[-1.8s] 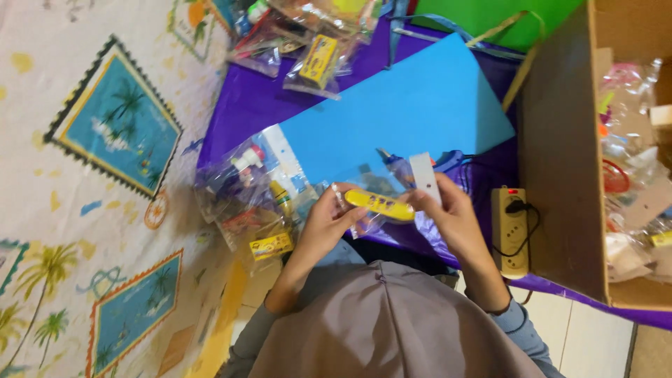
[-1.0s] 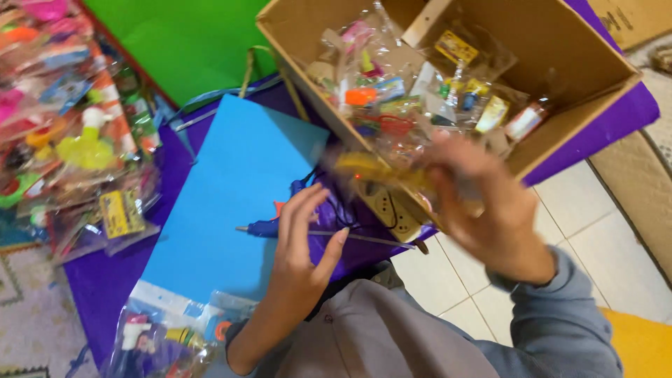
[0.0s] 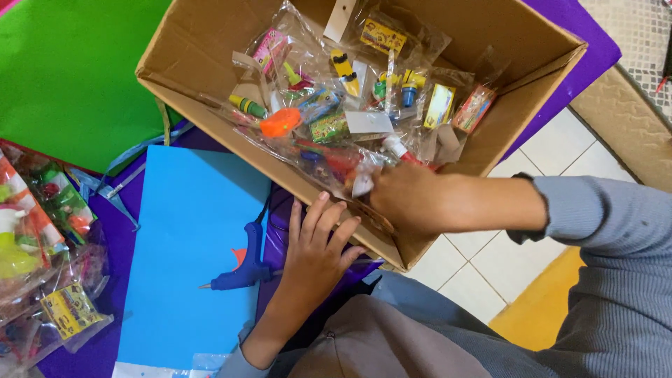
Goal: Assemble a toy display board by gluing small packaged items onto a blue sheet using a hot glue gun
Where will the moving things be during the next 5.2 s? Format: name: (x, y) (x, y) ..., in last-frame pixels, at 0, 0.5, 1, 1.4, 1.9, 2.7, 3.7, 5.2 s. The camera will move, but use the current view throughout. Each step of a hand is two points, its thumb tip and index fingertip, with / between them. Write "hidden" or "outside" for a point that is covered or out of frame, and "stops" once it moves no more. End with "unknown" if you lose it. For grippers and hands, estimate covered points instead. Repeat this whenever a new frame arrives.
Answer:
yellow toy skateboard packet: (375, 220) (375, 220) (375, 220) (379, 214) (364, 131) (293, 249) (218, 356) outside
red toy basket packet: (344, 165) (349, 93) (361, 87) (341, 114) stops
left hand: (368, 247)/(358, 217) (373, 253)/(356, 223) (347, 230)/(353, 222) (355, 234)/(348, 228) (355, 232)/(349, 230) (307, 270)/(301, 243) (228, 345)/(225, 331) outside
right hand: (391, 208)/(390, 198) (381, 117)/(394, 109) (398, 107)/(403, 93) (368, 217)/(385, 209) (383, 141)/(380, 129) (334, 274)/(289, 250) (236, 377)/(216, 299) (224, 303)/(208, 302)

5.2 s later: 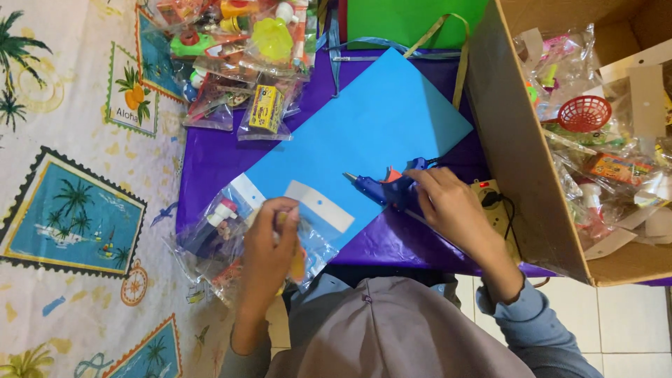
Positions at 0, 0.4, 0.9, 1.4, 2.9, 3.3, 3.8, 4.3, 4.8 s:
yellow toy skateboard packet: (301, 242) (261, 247) (241, 252) (232, 244) (249, 233) (252, 234) (240, 234) stops
blue hot glue gun: (391, 190) (384, 189) (381, 181) (368, 187) (323, 196) stops
left hand: (292, 214)/(297, 208) (249, 211)/(235, 199) (225, 218)/(217, 206) (212, 220)/(207, 207) (241, 210)/(239, 209) (243, 214)/(242, 208) (222, 216)/(227, 204) (226, 216)/(231, 205) (230, 214)/(232, 205)
right hand: (417, 186)/(408, 176) (410, 200)/(381, 177) (400, 197)/(373, 172) (359, 206)/(356, 196) (302, 207)/(314, 207) (306, 207)/(314, 203) stops

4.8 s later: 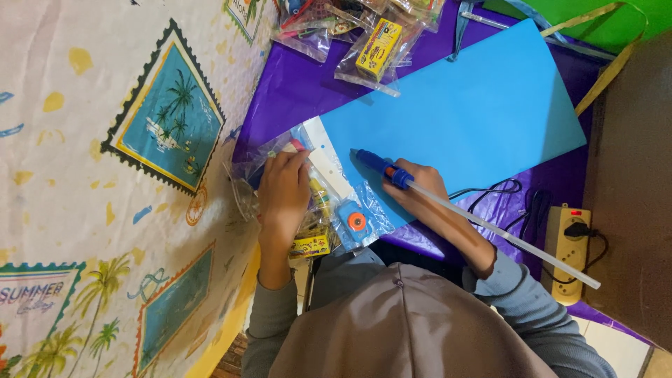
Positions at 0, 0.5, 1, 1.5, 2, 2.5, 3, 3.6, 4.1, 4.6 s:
yellow toy skateboard packet: (313, 189) (315, 189) (315, 190) (314, 189) (314, 188) (316, 188) (335, 186) (340, 186) (346, 188) (347, 189)
blue hot glue gun: (384, 169) (386, 170) (386, 171) (386, 173) (387, 177) (386, 167) (417, 162) (419, 169) (422, 171) (425, 172)
left hand: (306, 164)/(308, 153) (306, 165)/(311, 154) (307, 166)/(310, 154) (304, 164)/(309, 153) (305, 164)/(308, 152) (305, 163)/(310, 152) (336, 156)/(339, 145) (339, 160)/(349, 149) (343, 159)/(352, 152) (359, 164)/(361, 155)
right hand: (381, 182)/(394, 176) (383, 181)/(398, 179) (384, 184)/(398, 182) (385, 189)/(398, 183) (386, 191)/(399, 185) (385, 186)/(400, 184) (406, 178)/(418, 170) (409, 182)/(416, 182) (410, 184)/(416, 185) (414, 181)/(421, 186)

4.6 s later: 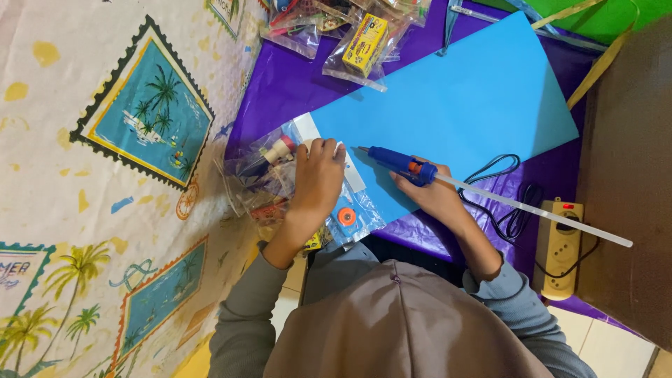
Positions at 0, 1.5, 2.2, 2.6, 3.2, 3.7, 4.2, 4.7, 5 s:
yellow toy skateboard packet: (328, 185) (310, 189) stops
blue hot glue gun: (403, 166) (410, 173) (393, 182) (385, 180) stops
left hand: (339, 159)/(341, 150) (361, 180)/(351, 163) (354, 158)/(345, 162) stops
right hand: (392, 176)/(399, 180) (397, 182)/(405, 188) (391, 195)/(399, 188) (383, 192)/(393, 187) (381, 196)/(393, 187) (382, 198)/(394, 189) (382, 200)/(396, 192) (384, 204)/(398, 192) (383, 198)/(398, 190)

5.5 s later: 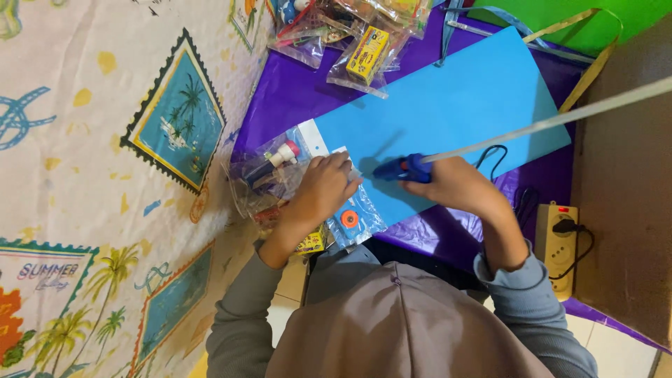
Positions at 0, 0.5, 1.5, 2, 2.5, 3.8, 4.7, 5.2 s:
blue hot glue gun: (404, 169) (424, 173) (428, 176) (425, 181) (426, 185) (395, 195) stops
left hand: (361, 179)/(351, 166) (370, 191)/(356, 166) (370, 191)/(358, 166) (366, 192)/(359, 173) (366, 193)/(358, 178) (354, 178)/(353, 179) stops
right hand: (400, 187)/(407, 174) (423, 191)/(425, 183) (418, 194)/(423, 180) (420, 197)/(426, 183) (418, 201)/(424, 184) (394, 209)/(401, 199) (390, 210)/(403, 204) (392, 213)/(403, 205)

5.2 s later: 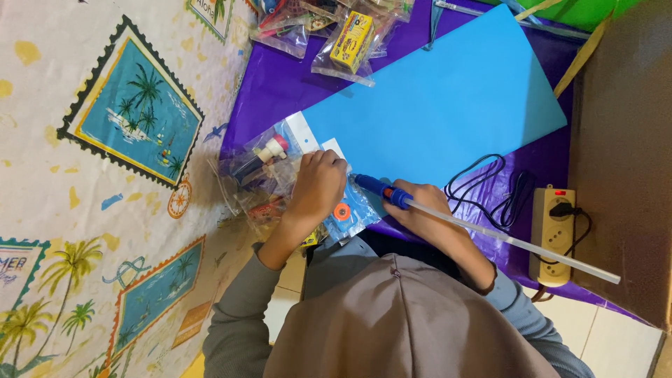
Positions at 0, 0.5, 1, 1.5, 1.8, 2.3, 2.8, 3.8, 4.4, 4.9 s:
blue hot glue gun: (383, 191) (384, 194) (381, 207) (409, 192) (405, 195) (397, 201) (386, 199) stops
left hand: (342, 172)/(341, 173) (343, 173)/(340, 176) (344, 181)/(342, 178) (339, 190)/(347, 174) (346, 186)/(346, 175) (348, 181)/(346, 172) (346, 184)/(345, 176) (348, 184)/(349, 175) (351, 182)/(346, 178) (351, 187)/(347, 185)
right hand: (383, 206)/(395, 198) (384, 209)/(395, 199) (400, 229)/(394, 205) (403, 209)/(413, 196) (399, 212)/(409, 201) (396, 217)/(403, 203) (386, 217)/(392, 201) (385, 216)/(396, 203) (384, 215)/(395, 205) (389, 219)/(397, 205)

